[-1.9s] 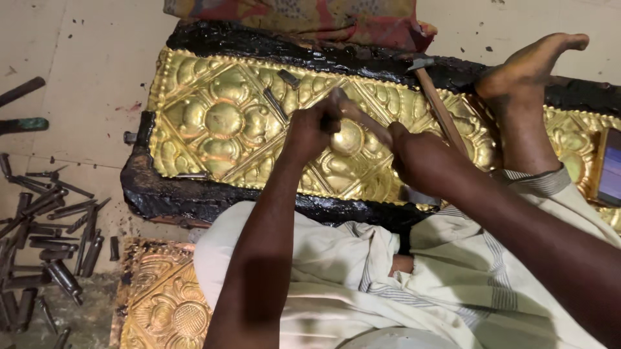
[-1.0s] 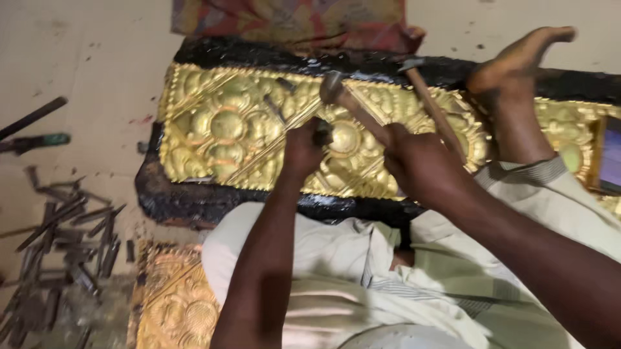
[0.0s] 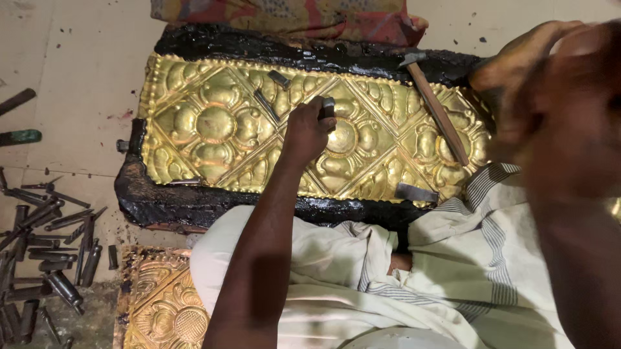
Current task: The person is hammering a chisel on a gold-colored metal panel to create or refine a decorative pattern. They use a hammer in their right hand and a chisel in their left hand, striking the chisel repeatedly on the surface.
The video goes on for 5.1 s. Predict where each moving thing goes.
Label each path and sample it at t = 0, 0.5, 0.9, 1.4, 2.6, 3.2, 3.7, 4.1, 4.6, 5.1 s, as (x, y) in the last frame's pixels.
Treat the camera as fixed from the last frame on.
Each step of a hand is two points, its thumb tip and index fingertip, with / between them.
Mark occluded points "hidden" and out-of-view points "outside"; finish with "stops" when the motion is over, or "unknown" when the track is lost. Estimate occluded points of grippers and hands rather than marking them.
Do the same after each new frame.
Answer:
ball-peen hammer with wooden handle: (563, 58) (492, 52) (537, 51) (555, 99) (492, 131) (404, 136) (408, 148) (403, 175) (397, 154) (404, 170)
flat steel chisel: (327, 109) (331, 105) (331, 108) (352, 116) (347, 126) (334, 130) (333, 138) (338, 141) (340, 143) (350, 138)
left hand: (336, 119)/(327, 109) (340, 116)/(331, 107) (342, 115)/(331, 97) (352, 125)/(346, 112) (344, 131)/(348, 122) (333, 134)/(339, 125) (333, 140)/(336, 138) (330, 140)/(342, 138) (343, 142)/(345, 137) (347, 144)/(352, 132)
right hand: (463, 106)/(479, 97) (453, 114)/(451, 84) (508, 110)/(511, 101) (450, 148)/(461, 139) (438, 164)/(448, 156) (406, 181)/(418, 166) (404, 175)/(413, 164) (406, 181)/(416, 160) (407, 187)/(418, 176) (409, 190)/(418, 176)

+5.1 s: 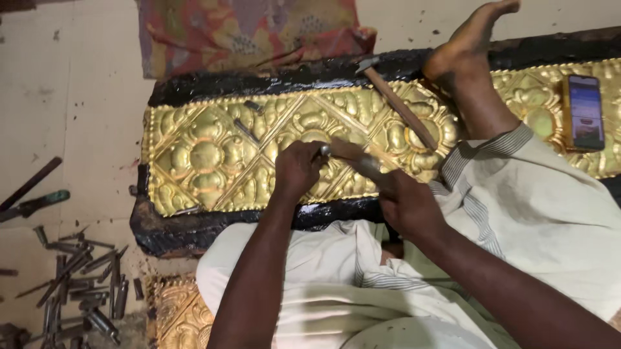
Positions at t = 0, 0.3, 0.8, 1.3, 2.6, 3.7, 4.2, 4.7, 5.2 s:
ball-peen hammer with wooden handle: (374, 173) (380, 155) (419, 66) (365, 109) (350, 143) (438, 92) (360, 129) (400, 91) (466, 74)
flat steel chisel: (323, 152) (322, 146) (293, 134) (301, 147) (306, 141) (304, 133) (306, 128) (310, 127) (321, 128)
left hand: (322, 158)/(324, 147) (323, 153)/(323, 147) (301, 143)/(295, 138) (303, 153)/(306, 144) (303, 144)/(307, 137) (304, 137)/(304, 133) (312, 136)/(309, 124) (312, 132)/(308, 122) (321, 132)/(315, 129)
right hand: (382, 190)/(387, 175) (381, 181)/(392, 168) (413, 121)/(414, 104) (364, 157)/(365, 135) (376, 166)/(377, 154) (389, 140)/(388, 127) (383, 153)/(386, 133) (392, 133)/(398, 135) (408, 124)/(418, 106)

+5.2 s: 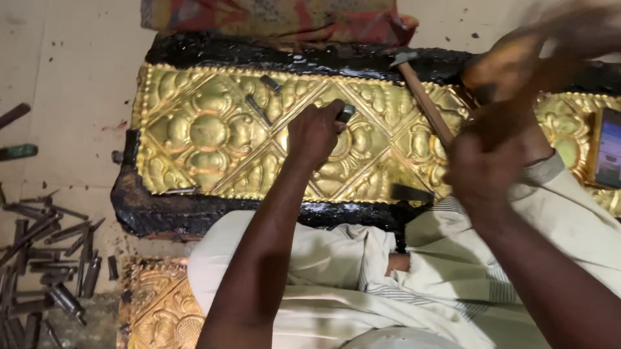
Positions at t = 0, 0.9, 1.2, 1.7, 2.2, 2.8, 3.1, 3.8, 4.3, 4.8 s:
ball-peen hammer with wooden handle: (529, 82) (428, 111) (413, 128) (451, 147) (433, 151) (427, 170) (417, 163) (372, 151) (394, 124) (368, 138)
flat steel chisel: (344, 113) (340, 111) (343, 117) (351, 131) (348, 137) (344, 132) (341, 131) (312, 132) (322, 118) (317, 138)
left hand: (344, 118)/(338, 113) (344, 111)/(342, 98) (345, 116)/(347, 106) (340, 139)/(347, 133) (343, 140)/(351, 129) (338, 143)/(339, 138) (333, 139)/(339, 137) (311, 133)/(317, 126) (324, 128)/(326, 120) (323, 142)/(324, 126)
right hand: (451, 126)/(464, 108) (429, 153)/(430, 141) (422, 170)/(429, 156) (417, 179)/(425, 171) (416, 181)/(429, 168) (406, 191)/(416, 178) (401, 192)/(409, 176) (390, 184)/(398, 173) (386, 153)/(401, 134) (374, 165)/(378, 144)

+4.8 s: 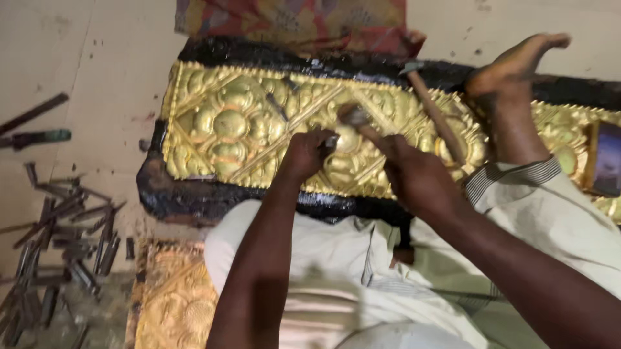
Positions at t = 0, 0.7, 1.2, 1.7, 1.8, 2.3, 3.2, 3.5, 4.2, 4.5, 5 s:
ball-peen hammer with wooden handle: (378, 140) (394, 160) (387, 159) (427, 118) (473, 83) (433, 110) (378, 152) (385, 162) (389, 160) (431, 157) (414, 156)
flat steel chisel: (329, 142) (338, 139) (340, 150) (316, 111) (328, 120) (330, 134) (332, 146) (335, 145) (344, 147) (351, 137) (348, 142)
left hand: (335, 145)/(337, 130) (335, 148)/(343, 139) (341, 151)/(343, 141) (327, 119)/(325, 110) (334, 131)/(334, 123) (324, 138)/(333, 131) (331, 144)/(335, 148) (330, 149)/(335, 140) (336, 150)/(342, 143) (343, 143)/(347, 133) (344, 137)/(354, 126)
right hand: (384, 165)/(388, 145) (390, 179)/(397, 164) (394, 183)/(402, 166) (422, 154)/(441, 147) (442, 140)/(453, 121) (404, 137)/(413, 117) (396, 169)/(396, 151) (400, 170)/(401, 162) (403, 173)/(407, 165) (407, 176)/(410, 155) (421, 185)/(423, 168)

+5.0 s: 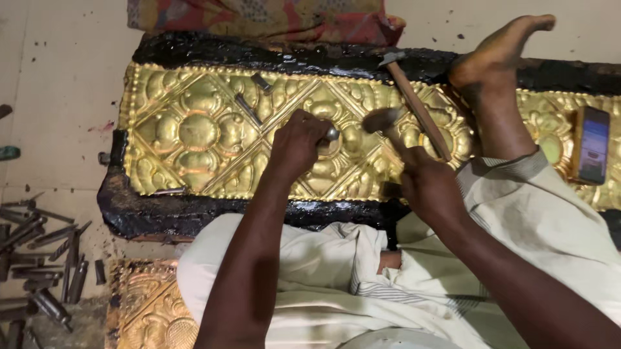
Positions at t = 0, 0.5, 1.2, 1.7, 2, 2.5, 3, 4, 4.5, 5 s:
ball-peen hammer with wooden handle: (400, 145) (435, 133) (390, 136) (417, 134) (469, 56) (387, 89) (400, 111) (352, 64) (322, 83) (322, 83)
cross-peen hammer with wooden handle: (419, 109) (419, 109) (419, 109) (419, 109) (419, 109) (419, 109) (419, 109) (406, 85) (400, 75) (416, 100)
flat steel chisel: (331, 134) (338, 127) (340, 123) (288, 84) (317, 101) (319, 108) (308, 91) hidden hidden (164, 108)
left hand: (326, 129)/(336, 117) (324, 130)/(335, 128) (327, 126)/(335, 120) (301, 91)/(296, 84) (323, 115)/(320, 103) (321, 114)/(320, 99) (308, 105)/(307, 99) (178, 93)/(167, 79) (187, 85)/(179, 66) (191, 77)/(188, 64)
right hand: (408, 176)/(409, 158) (409, 157)/(413, 141) (400, 161)/(406, 142) (400, 150)/(405, 144) (461, 72)/(468, 93) (385, 139)/(388, 135) (388, 140)/(399, 128) (362, 89)/(360, 57) (401, 66)/(406, 63) (421, 78)/(413, 89)

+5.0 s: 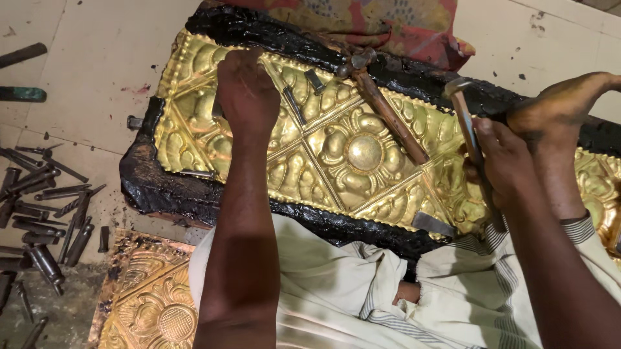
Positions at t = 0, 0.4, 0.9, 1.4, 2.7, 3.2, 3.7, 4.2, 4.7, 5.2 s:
ball-peen hammer with wooden handle: (386, 111) (386, 111) (386, 111) (386, 111) (386, 111) (386, 111) (386, 111) (396, 114) (475, 166) (484, 177)
cross-peen hammer with wooden handle: (475, 150) (541, 163) (404, 186) (385, 205) hidden hidden (385, 202) (413, 288) (413, 288) (420, 272)
small steel punch: hidden hidden outside outside outside outside outside (211, 164) (343, 118) (365, 123)
left hand: (254, 72)/(254, 59) (261, 76)/(263, 59) (268, 93)/(255, 65) (129, 213)/(111, 206) (113, 195)/(85, 189) (33, 171)/outside (1, 179)/outside (215, 156)/(194, 128) (353, 120)/(349, 100) (377, 126)/(374, 111)
right hand: (484, 128)/(469, 135) (525, 158)/(520, 144) (408, 171)/(407, 167) (401, 215)/(391, 202) unknown

